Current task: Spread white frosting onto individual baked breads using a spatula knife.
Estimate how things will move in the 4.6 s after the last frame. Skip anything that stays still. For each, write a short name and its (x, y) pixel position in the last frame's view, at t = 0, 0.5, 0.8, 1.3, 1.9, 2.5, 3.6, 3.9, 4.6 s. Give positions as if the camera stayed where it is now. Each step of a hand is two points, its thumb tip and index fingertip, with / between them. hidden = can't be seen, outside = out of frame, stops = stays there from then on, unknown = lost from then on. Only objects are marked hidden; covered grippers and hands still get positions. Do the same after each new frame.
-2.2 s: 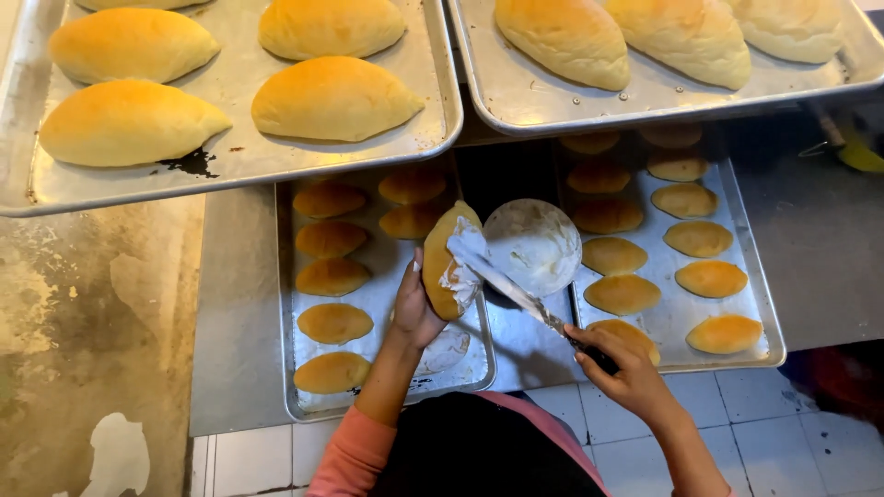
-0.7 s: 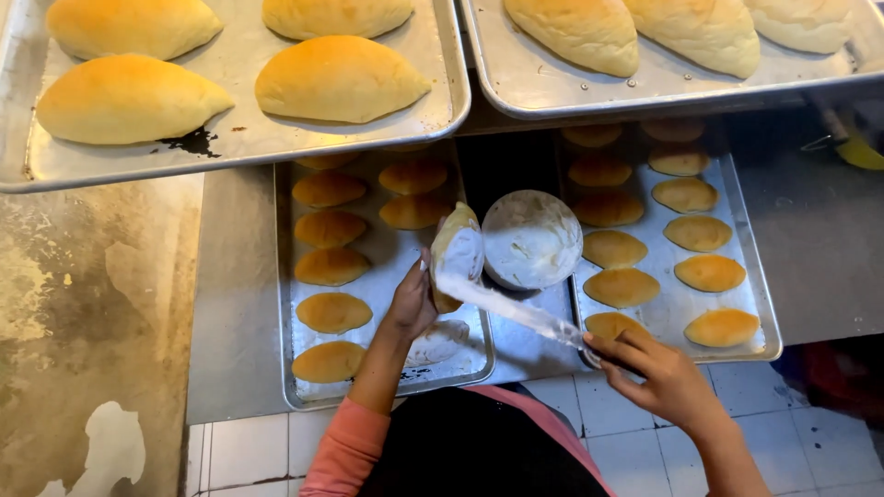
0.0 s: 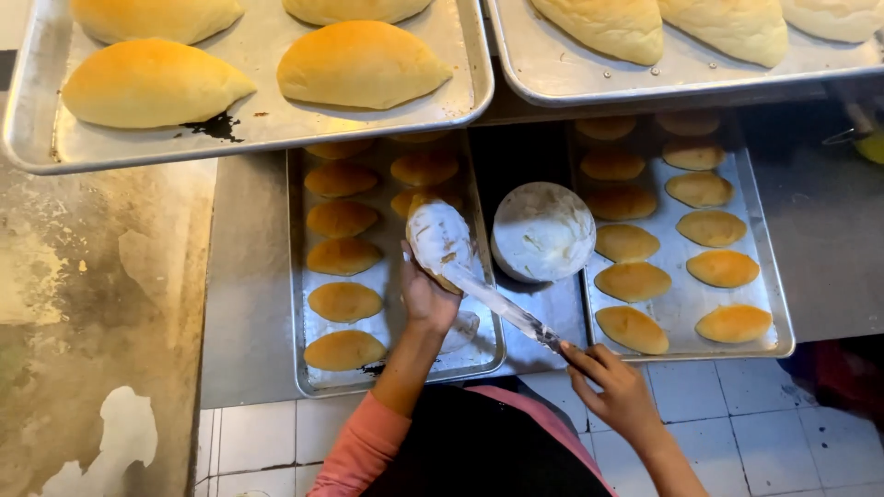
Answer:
spatula knife with dark handle: (522, 320) (471, 292) (457, 339) (457, 354) (437, 330) (442, 311) (483, 293) (532, 261) (572, 265)
oval bread roll: (439, 243) (418, 245) (394, 248) (373, 250) (386, 261) (394, 288) (434, 286) (437, 249) (426, 239)
left hand: (404, 241)/(440, 218) (385, 249)/(412, 220) (359, 252)/(386, 225) (336, 257)/(364, 227) (349, 265)/(380, 239) (360, 285)/(393, 276) (409, 263)/(443, 261) (417, 232)/(437, 237) (412, 199)/(404, 200)
right hand: (570, 371)/(563, 342) (497, 352)/(496, 323) (495, 396)/(490, 365) (497, 406)/(492, 378) (471, 385)/(466, 357) (494, 364)/(483, 331) (516, 349)/(513, 317) (553, 318)/(559, 289) (584, 315)/(589, 289)

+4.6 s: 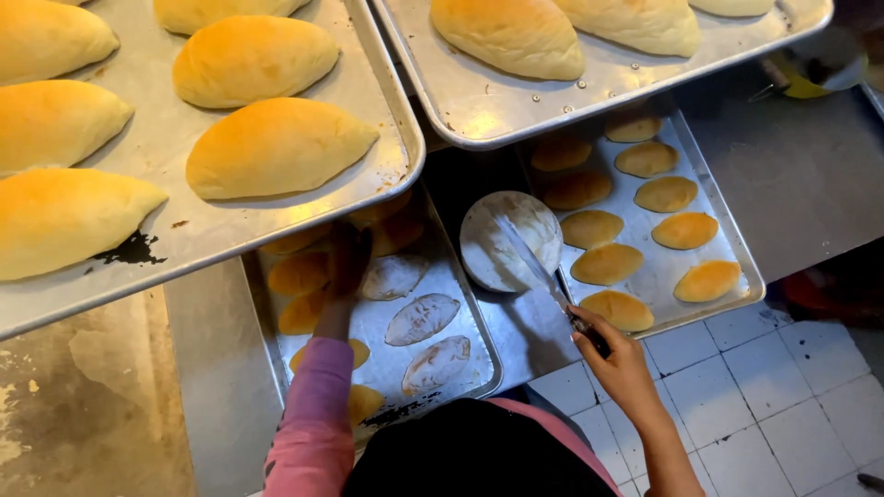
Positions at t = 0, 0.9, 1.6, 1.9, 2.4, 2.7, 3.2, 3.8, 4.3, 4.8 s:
spatula knife with dark handle: (552, 287) (532, 295) (565, 338) (539, 337) (506, 356) (494, 360) (462, 336) (540, 306) (561, 318) (566, 316)
oval bread roll: (395, 231) (396, 229) (394, 232) (419, 277) (398, 308) (385, 322) (361, 335) (452, 304) (458, 318) (472, 314)
left hand: (375, 233)/(367, 235) (399, 241)/(404, 241) (353, 239)/(366, 234) (394, 286)/(420, 261) (358, 306)/(397, 290) (352, 321)/(391, 313) (330, 340)/(361, 325) (430, 314)/(447, 294) (442, 329)/(457, 311) (462, 322)/(468, 303)
right hand: (574, 337)/(574, 308) (565, 337)/(556, 318) (601, 354)/(576, 344) (568, 376)/(548, 355) (527, 396)/(515, 378) (516, 400)/(503, 377) (503, 380)/(483, 366) (578, 343)/(556, 335) (592, 342)/(574, 333) (601, 345)/(581, 334)

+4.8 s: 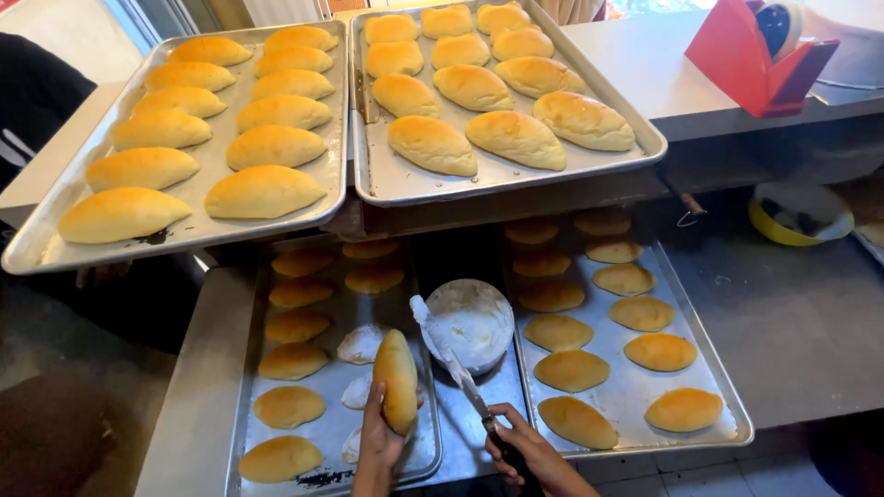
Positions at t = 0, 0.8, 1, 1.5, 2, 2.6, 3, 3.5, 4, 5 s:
spatula knife with dark handle: (471, 392) (462, 383) (488, 404) (443, 353) (468, 407) (483, 389) (465, 344) (467, 326) (469, 324) (462, 362)
oval bread roll: (396, 381) (387, 326) (366, 331) (383, 337) (387, 339) (382, 332) (395, 323) (396, 321) (403, 321) (361, 315)
left hand: (379, 382)/(398, 372) (359, 335)/(374, 311) (337, 339)/(359, 316) (346, 343)/(383, 322) (355, 339)/(394, 319) (350, 332)/(387, 310) (365, 324)/(396, 307) (367, 322)/(397, 308) (373, 320)/(404, 308) (329, 321)/(357, 292)
right hand: (499, 428)/(486, 415) (499, 446)/(494, 412) (523, 456)/(516, 423) (479, 409)/(473, 376) (511, 450)/(496, 420) (534, 419)/(518, 394) (507, 382)/(493, 354) (510, 362)/(496, 334) (517, 361)/(500, 330) (508, 398)/(493, 369)

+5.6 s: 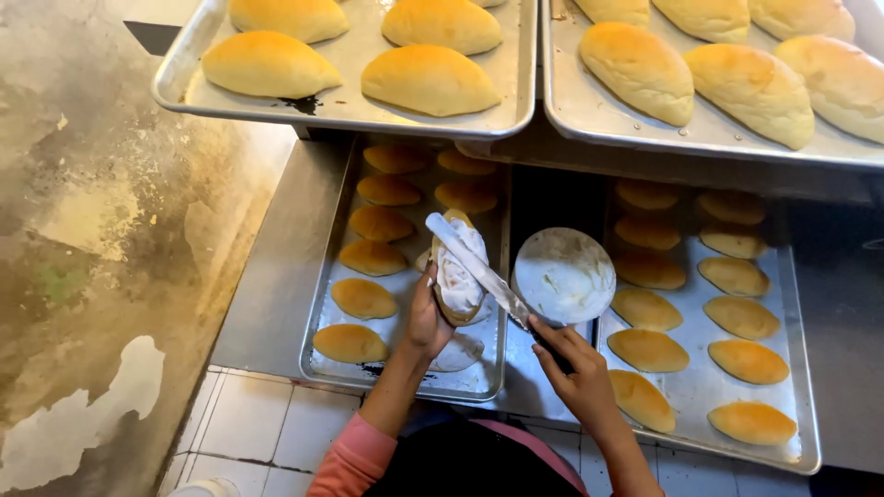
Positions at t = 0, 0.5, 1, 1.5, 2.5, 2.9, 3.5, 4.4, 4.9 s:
spatula knife with dark handle: (503, 294) (500, 272) (502, 329) (514, 344) (567, 423) (501, 353) (468, 330) (451, 300) (459, 329)
oval bread roll: (459, 266) (434, 273) (454, 282) (469, 293) (566, 325) (465, 254) (419, 242) stops
left hand: (431, 265)/(460, 250) (406, 264)/(442, 259) (437, 262)/(475, 268) (453, 272)/(492, 281) (554, 295)/(596, 308) (441, 235)/(478, 233) (394, 231)/(427, 217) (395, 230)/(430, 219) (387, 230)/(416, 218)
right hand: (535, 350)/(533, 316) (520, 333)/(523, 298) (517, 385)/(504, 359) (524, 394)/(518, 368) (538, 485)/(563, 457) (503, 435)/(514, 402) (476, 398)/(481, 365) (459, 360)/(463, 330) (479, 393)/(478, 361)

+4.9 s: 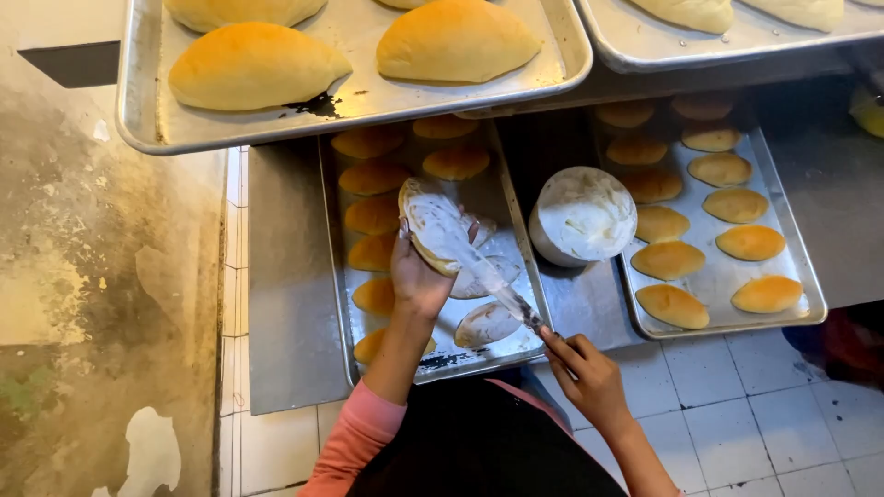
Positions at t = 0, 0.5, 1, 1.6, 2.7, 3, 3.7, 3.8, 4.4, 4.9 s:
spatula knife with dark handle: (508, 300) (503, 295) (486, 316) (504, 322) (536, 317) (538, 313) (522, 301) (524, 303) (551, 277) (601, 269)
oval bread roll: (434, 226) (445, 228) (441, 230) (445, 238) (462, 248) (461, 247) (485, 237) (482, 237) (477, 230) (447, 207)
left hand: (400, 220)/(427, 199) (413, 223)/(444, 198) (410, 229)/(441, 200) (413, 231)/(445, 203) (426, 244)/(470, 225) (430, 246)/(465, 234) (453, 230)/(493, 214) (448, 230)/(486, 207) (450, 224)/(485, 214) (436, 210)/(463, 209)
right hand: (548, 355)/(542, 325) (547, 345)/(538, 317) (546, 368)/(523, 350) (550, 359)/(526, 343) (585, 342)/(555, 327) (587, 335)/(556, 326) (560, 347)/(529, 355) (562, 347)/(531, 355) (576, 318)/(546, 329) (612, 298)/(590, 299)

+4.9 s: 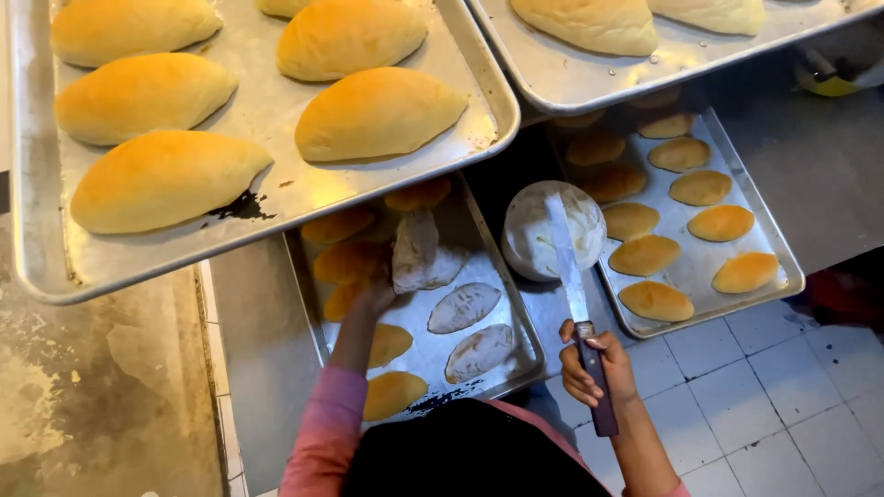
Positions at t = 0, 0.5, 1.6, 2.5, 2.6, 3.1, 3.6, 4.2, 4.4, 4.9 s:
spatula knife with dark handle: (577, 306) (587, 309) (567, 292) (571, 319) (566, 319) (533, 344) (539, 319) (566, 326) (585, 298) (591, 301)
oval bread roll: (414, 250) (417, 229) hidden (403, 223) stops
oval bread roll: (417, 193) hidden hidden (441, 240) (446, 240) (426, 234) (463, 259) (463, 273) (474, 285) (485, 298)
left hand: (403, 255)/(432, 248) (418, 213)/(449, 206) (346, 239)/(381, 225) (410, 236)/(433, 218) (423, 237)/(444, 224) (401, 235)/(426, 217) (444, 258)/(468, 245) (447, 277)/(469, 262) (460, 293)/(483, 274) (471, 312)/(497, 292)
right hand: (592, 336)/(570, 339) (597, 340)/(574, 339) (569, 320)/(579, 293) (598, 338)/(581, 324) (587, 349)/(575, 329) (556, 394)/(554, 360) (576, 368)/(568, 341) (622, 362)/(605, 342) (636, 339)/(624, 315) (642, 340)/(625, 314)

